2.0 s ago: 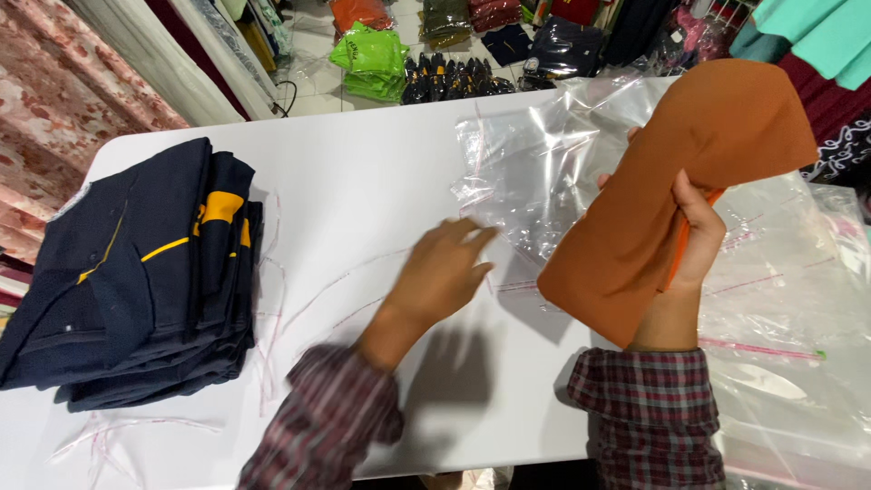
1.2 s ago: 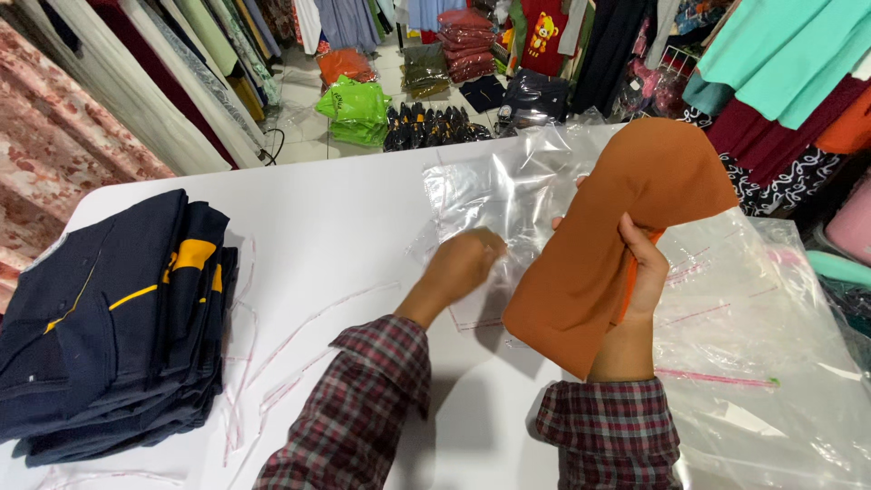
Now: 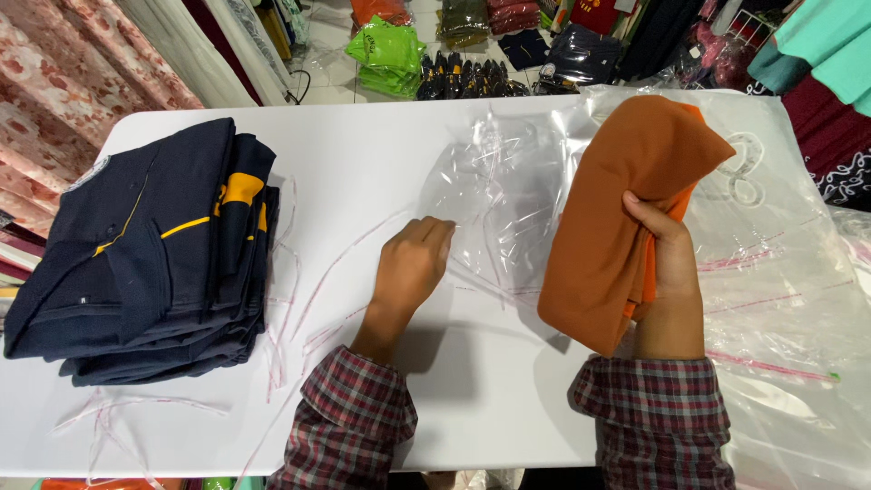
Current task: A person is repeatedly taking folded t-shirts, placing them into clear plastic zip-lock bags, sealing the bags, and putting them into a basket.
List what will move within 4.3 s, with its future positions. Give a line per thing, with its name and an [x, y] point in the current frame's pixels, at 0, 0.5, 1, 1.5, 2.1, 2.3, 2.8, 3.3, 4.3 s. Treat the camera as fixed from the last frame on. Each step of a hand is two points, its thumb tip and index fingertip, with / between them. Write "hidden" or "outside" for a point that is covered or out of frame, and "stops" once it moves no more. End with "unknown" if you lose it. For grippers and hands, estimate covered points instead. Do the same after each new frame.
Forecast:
orange-brown folded t-shirt: [623, 215] [562, 296] [549, 312] [544, 281] [515, 257] [492, 259] [520, 231] [539, 234] [519, 254]
clear plastic bag: [493, 204] [476, 203] [488, 206] [505, 222] [508, 227] [498, 238] [519, 235] [531, 237] [516, 267]
left hand: [448, 240]/[452, 235] [484, 256]/[470, 226] [491, 266]/[499, 241] [527, 301]/[529, 282] [437, 225]/[417, 202] [485, 264]/[444, 203] [542, 397]/[545, 301] [522, 386]/[523, 377] [443, 233]/[414, 232]
right hand: [619, 204]/[620, 178] [597, 336]/[571, 342] [535, 315]/[541, 291] [512, 267]/[537, 239] [512, 252]/[517, 225] [482, 271]/[491, 231] [509, 245]/[529, 212] [556, 220]/[561, 195] [489, 226]/[517, 195]

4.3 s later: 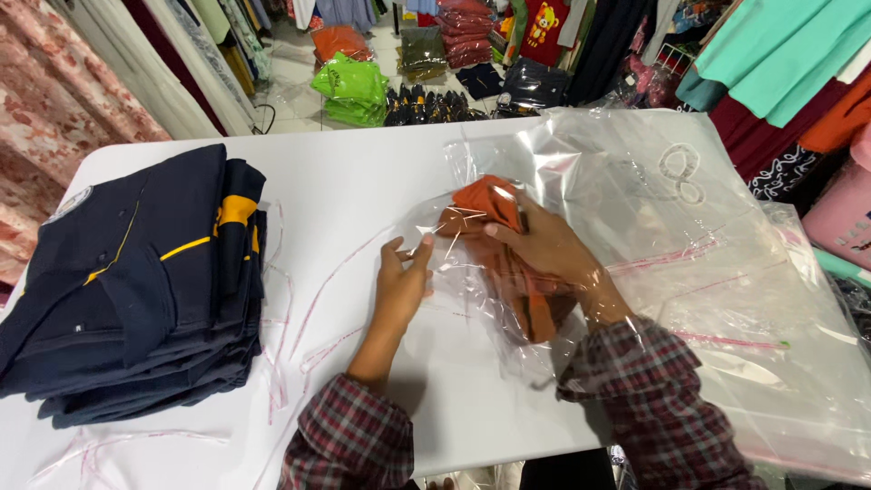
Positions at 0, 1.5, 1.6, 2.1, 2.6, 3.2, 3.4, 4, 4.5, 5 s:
orange-brown folded t-shirt: [504, 256] [504, 282] [504, 282] [502, 269] [506, 265] [510, 289] [499, 293] [504, 288] [539, 291] [483, 322]
clear plastic bag: [501, 269] [504, 285] [504, 286] [502, 276] [507, 272] [510, 299] [501, 303] [511, 302] [539, 277] [482, 305]
thin pink-and-white peel-off strip: hidden hidden hidden hidden hidden hidden hidden [569, 390] [525, 298] [479, 204]
left hand: [431, 243]/[399, 247] [425, 258]/[397, 244] [420, 263]/[396, 245] [416, 269]/[404, 237] [415, 262]/[407, 230] [404, 253]/[378, 226] [384, 253]/[368, 227] [476, 400]/[493, 376] [445, 289]/[461, 270] [398, 255]/[397, 249]
right hand: [476, 231]/[496, 204] [467, 269]/[467, 231] [467, 265]/[466, 236] [447, 262]/[465, 212] [446, 266]/[460, 216] [502, 379]/[483, 324] [531, 422]/[501, 352] [616, 305]/[592, 301] [633, 228]/[619, 228] [556, 241]/[539, 234]

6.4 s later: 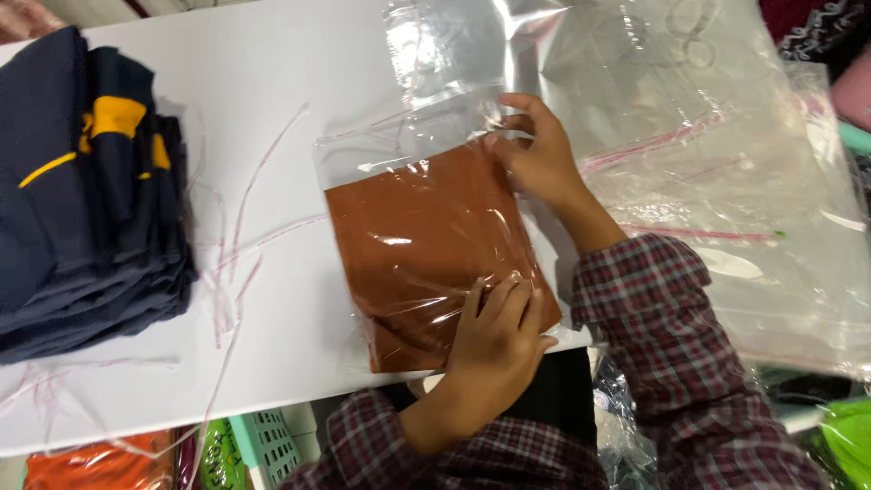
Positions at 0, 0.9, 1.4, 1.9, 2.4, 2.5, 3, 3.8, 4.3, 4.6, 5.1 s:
orange-brown folded t-shirt: [435, 256] [446, 261] [437, 255] [441, 274] [460, 272] [461, 273] [454, 266] stops
clear plastic bag: [433, 238] [442, 243] [433, 235] [436, 254] [456, 252] [457, 253] [451, 246] stops
thin pink-and-white peel-off strip: [406, 120] [408, 126] [408, 91] [408, 130] [403, 123] [409, 117] stops
left hand: [553, 341]/[538, 299] [403, 357]/[352, 341] [381, 346]/[351, 301] [378, 265]/[358, 234] [509, 107]/[517, 99] [504, 114]/[513, 104] [488, 119]/[495, 109] [477, 116]/[479, 116] [491, 120]/[495, 111] [483, 117]/[483, 117] [490, 119]/[491, 107]
right hand: [493, 144]/[500, 107] [495, 124]/[504, 136] [508, 104]/[518, 118] [501, 111]/[494, 114] [510, 118]/[511, 106] [509, 114]/[503, 106] [500, 125]/[497, 118] [502, 119]/[497, 115] [497, 119]/[490, 114] [494, 120]/[487, 115] [500, 115]/[491, 112]

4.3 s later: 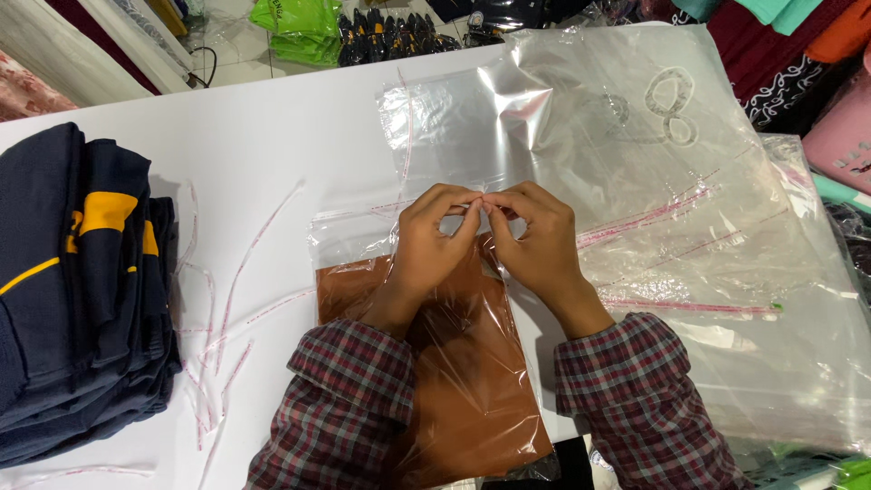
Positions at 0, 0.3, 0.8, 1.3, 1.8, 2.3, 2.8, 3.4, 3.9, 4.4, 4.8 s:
thin pink-and-white peel-off strip: [392, 208] [394, 208] [392, 208] [392, 206] [385, 208] [388, 207] [392, 208] [392, 207] [396, 205] [409, 192] [394, 206]
left hand: [480, 211]/[484, 203] [472, 207]/[472, 207] [479, 210]/[479, 201] [477, 208]/[480, 203] [459, 199]/[462, 195] [482, 211]/[485, 208] [472, 209]/[472, 208] [477, 211]/[479, 210] [470, 206]/[471, 204] [401, 168]/[401, 161] [402, 208]/[406, 202]
right hand: [486, 210]/[479, 206] [483, 212]/[476, 208] [489, 207]/[479, 205] [489, 207]/[481, 206] [493, 204]/[490, 204] [492, 206]/[486, 206] [490, 209]/[483, 208] [492, 208]/[485, 210] [496, 207]/[488, 207] [508, 200]/[504, 194] [511, 196]/[507, 189]

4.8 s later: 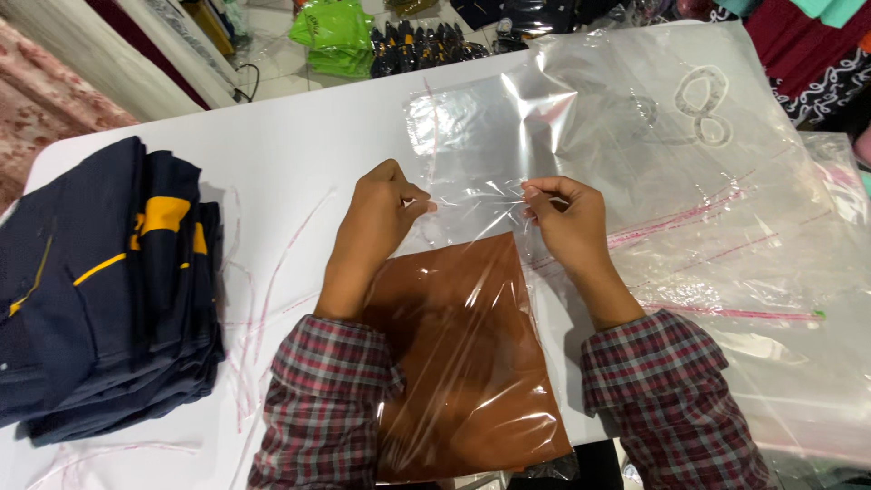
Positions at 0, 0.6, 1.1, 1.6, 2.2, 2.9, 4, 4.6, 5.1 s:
orange-brown folded t-shirt: [453, 357] [444, 359] [442, 361] [439, 362] [438, 365] [441, 361] [435, 365] [416, 373] [434, 366]
clear plastic bag: [450, 335] [442, 337] [439, 340] [436, 343] [436, 354] [441, 358] [435, 365] [416, 373] [434, 366]
thin pink-and-white peel-off strip: [415, 208] [322, 199] [253, 196] [270, 217] [277, 222] stops
left hand: [425, 211]/[428, 205] [275, 184]/[272, 180] [261, 193]/[243, 185] [311, 234]/[297, 238] [338, 251]/[338, 244] [350, 267]/[340, 270] [334, 321]/[319, 301] [433, 350]/[407, 297] [397, 358]/[355, 334]
right hand: [531, 198]/[527, 192] [532, 197]/[530, 191] [532, 195]/[531, 190] [522, 216]/[522, 214] [526, 221]/[525, 223] [519, 237]/[513, 219] [528, 260]/[526, 228] [438, 351]/[436, 295] [505, 350]/[523, 314]

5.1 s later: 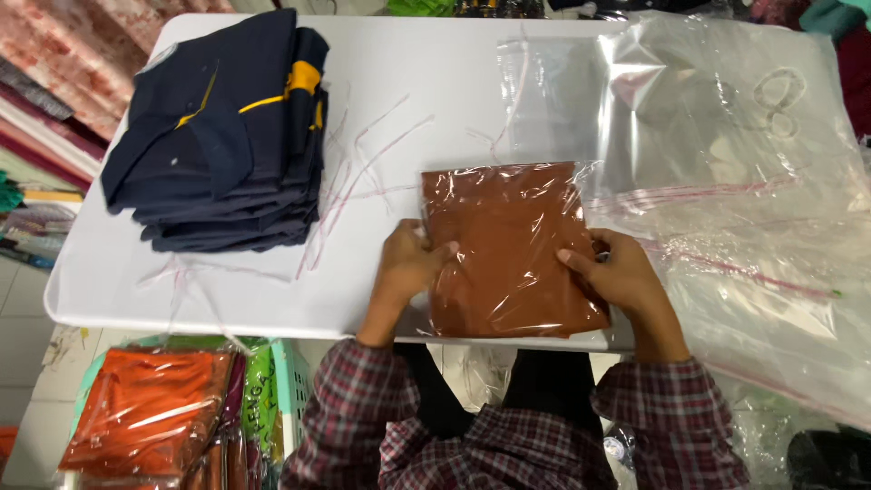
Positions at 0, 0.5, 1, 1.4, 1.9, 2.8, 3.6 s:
orange-brown folded t-shirt: [509, 249] [326, 370] outside [60, 467] [91, 443] outside hidden
clear plastic bag: [509, 249] [326, 366] outside [60, 467] [91, 443] outside hidden
left hand: [460, 255]/[421, 234] [335, 384]/[334, 362] outside outside [158, 421]/[119, 433] [247, 272]/[253, 263] [521, 162]/[530, 161]
right hand: [556, 267]/[575, 245] [465, 309]/[452, 263] [202, 407]/[198, 387] [185, 360]/[123, 384] [171, 419]/[123, 418] [294, 369]/[289, 370] [479, 139]/[466, 131]

